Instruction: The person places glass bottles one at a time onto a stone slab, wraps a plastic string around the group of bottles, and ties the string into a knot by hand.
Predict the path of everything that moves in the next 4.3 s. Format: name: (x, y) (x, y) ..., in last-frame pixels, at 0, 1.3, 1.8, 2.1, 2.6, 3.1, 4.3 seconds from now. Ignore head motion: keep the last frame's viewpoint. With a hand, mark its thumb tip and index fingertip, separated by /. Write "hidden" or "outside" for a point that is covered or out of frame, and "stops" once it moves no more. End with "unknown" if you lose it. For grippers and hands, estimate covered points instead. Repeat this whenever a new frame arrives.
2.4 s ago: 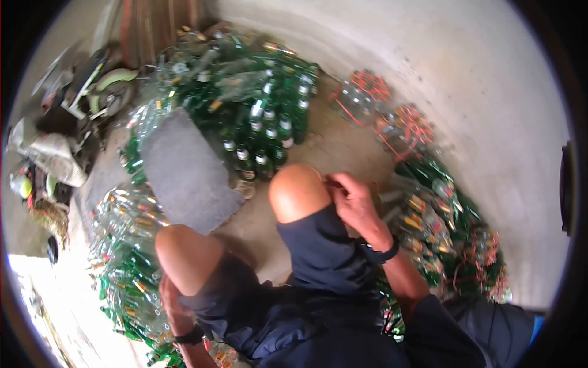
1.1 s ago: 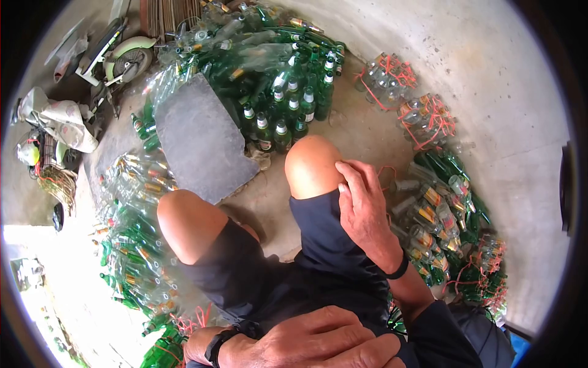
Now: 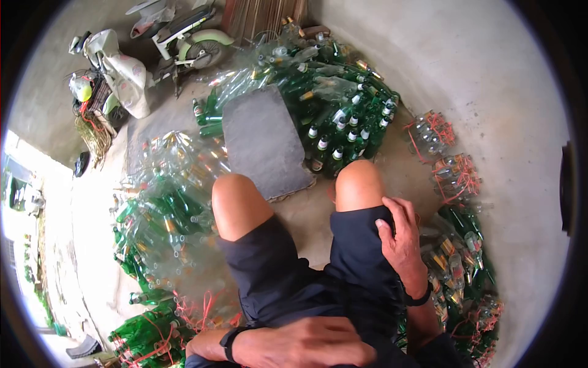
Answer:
green glass bottle with a red and white label: hidden (335, 164) (354, 167) (362, 159) (305, 126) (241, 123) (236, 122)
left hand: outside (258, 193)/(248, 191) (259, 196)/(248, 195) (256, 199)/(244, 197) (255, 202)/(243, 202) (251, 199)/(238, 199) (247, 201)/(237, 194)
right hand: (384, 221)/(387, 198) (353, 157)/(355, 150) (360, 157)/(364, 153) (366, 143)/(376, 141) (300, 103)/(310, 98) (232, 105)/(242, 98) (243, 107)/(251, 93)

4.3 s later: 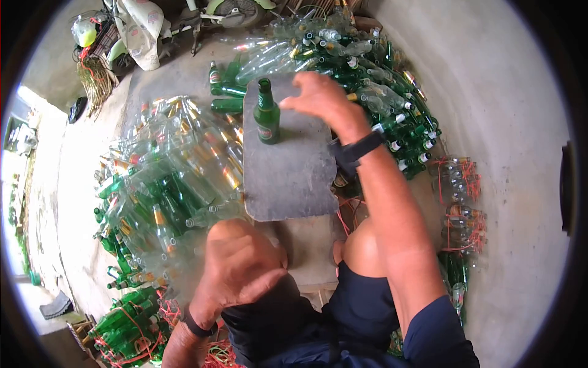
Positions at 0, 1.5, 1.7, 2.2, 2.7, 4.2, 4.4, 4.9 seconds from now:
green glass bottle with a white neck label: hidden (388, 194) (372, 170) (303, 117) (293, 120) stops
green glass bottle with a white neck label: (349, 181) (349, 181) hidden hidden hidden (348, 174) (348, 174) (367, 184)
left hand: (282, 272)/(270, 263) (288, 273)/(274, 265) (288, 271)/(271, 265) (282, 270)/(265, 264) (282, 274)/(265, 265) (291, 272)/(277, 262) stops
right hand: (285, 104)/(298, 86) (402, 179)/(409, 177) (388, 154)/(396, 150) (310, 94)/(326, 92) (296, 94)/(310, 94) (355, 167)/(362, 161) (355, 167)/(361, 163) (378, 172)/(386, 171)

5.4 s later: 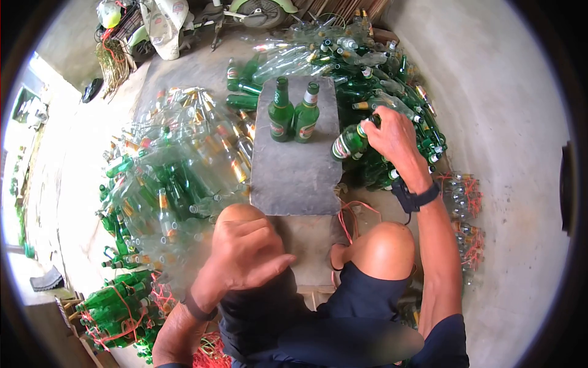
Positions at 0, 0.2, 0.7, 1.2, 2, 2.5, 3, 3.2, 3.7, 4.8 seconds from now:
green glass bottle with a white neck label: (353, 140) (338, 126) (327, 118) (329, 117) stops
green glass bottle with a white neck label: (351, 158) (351, 158) (351, 158) (351, 158) (351, 158) (356, 166) (362, 169) (340, 163) (279, 142) (281, 135)
left hand: (287, 258)/(273, 247) (287, 258)/(272, 248) (285, 258)/(267, 251) (288, 260)/(271, 251) (294, 252)/(273, 249) (293, 256)/(273, 252) (292, 260)/(273, 255) (288, 261)/(269, 255) (285, 261)/(262, 255) (287, 259)/(280, 247)
right hand: (366, 121)/(379, 121) (350, 107)/(362, 107) (338, 96)/(348, 95) (334, 100)/(345, 98) (360, 154)/(362, 144) (365, 157)/(370, 154) (380, 150)/(388, 143) (357, 142)/(365, 135) (288, 120)/(298, 118) (275, 118)/(284, 106)

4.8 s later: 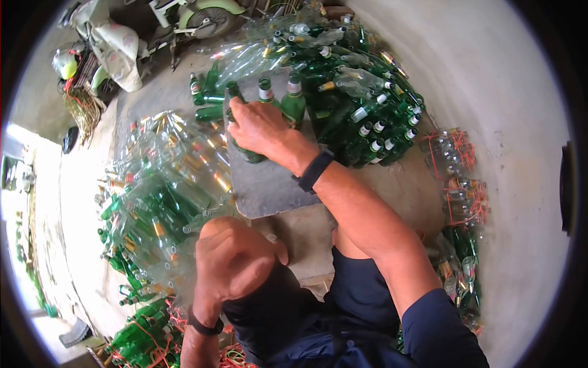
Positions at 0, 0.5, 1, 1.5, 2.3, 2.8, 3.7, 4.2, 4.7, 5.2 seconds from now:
plain green glass bottle: hidden hidden hidden (357, 155) (305, 143) (281, 137) (273, 133) stops
right hand: (233, 124)/(240, 110) (349, 111)/(357, 113) (356, 147)/(361, 138) (359, 152)/(365, 145) (310, 122)/(319, 115) (277, 121)/(289, 115) (267, 114)/(274, 104) (269, 116)/(270, 97) (346, 104)/(348, 105) (360, 133)/(359, 121)

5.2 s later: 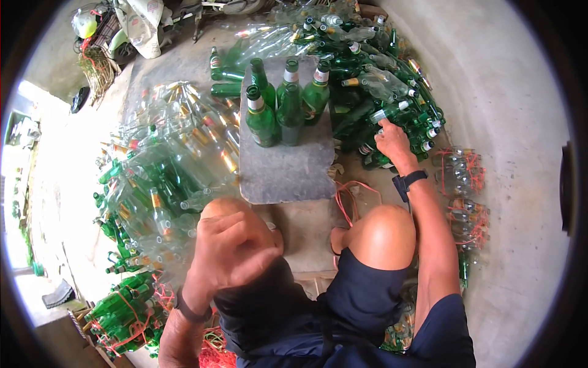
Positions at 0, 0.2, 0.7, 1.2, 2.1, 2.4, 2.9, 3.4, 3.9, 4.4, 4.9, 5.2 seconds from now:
plain green glass bottle: hidden hidden (354, 141) (364, 153) (320, 128) (315, 127) (321, 121) (325, 115) stops
green glass bottle with a white neck label: hidden hidden hidden hidden hidden hidden (405, 152) (405, 152) (405, 152) (391, 156) (394, 171) (351, 180)
left hand: (274, 251)/(262, 243) (274, 251)/(257, 242) (279, 252)/(258, 243) (276, 252)/(257, 244) (274, 252)/(253, 247) (274, 252)/(252, 248) (272, 250)/(263, 245) (282, 250)/(254, 243) (285, 249)/(256, 240) (283, 248)/(258, 237) (277, 251)/(260, 244) (271, 250)/(252, 246)
right hand: (378, 135)/(380, 123) (371, 136)/(375, 117) (364, 137)/(369, 131) (379, 138)/(386, 132) (332, 102)/(342, 99) (325, 99)/(335, 94) (324, 97)/(330, 87) (353, 108)/(356, 92) (393, 149)/(400, 141) (385, 155)/(391, 152) (400, 151)/(407, 148) (378, 137)/(384, 129)

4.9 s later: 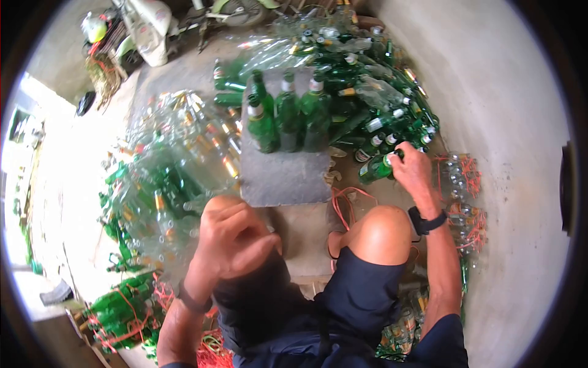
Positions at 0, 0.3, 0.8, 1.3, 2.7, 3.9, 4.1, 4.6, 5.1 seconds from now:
green glass bottle with a white neck label: (379, 167) (332, 166) (255, 161) (245, 159) (259, 150) stops
green glass bottle with a white neck label: (369, 148) (369, 148) (369, 148) (369, 148) (369, 148) (372, 158) (369, 161) (307, 161) (282, 155)
left hand: (272, 239)/(257, 233) (267, 239)/(249, 236) (261, 241)/(241, 237) (260, 240)/(240, 236) (266, 238)/(245, 231) (266, 237)/(255, 229) (268, 238)/(253, 234) (268, 240)/(250, 235) (264, 240)/(245, 235)
right hand: (391, 154)/(398, 151) (365, 138)/(371, 131) (276, 140)/(279, 128) (255, 140)/(262, 134) (368, 107)/(369, 111) (383, 144)/(389, 142) (383, 145)/(390, 141) (317, 143)/(321, 135) (289, 136)/(298, 133)

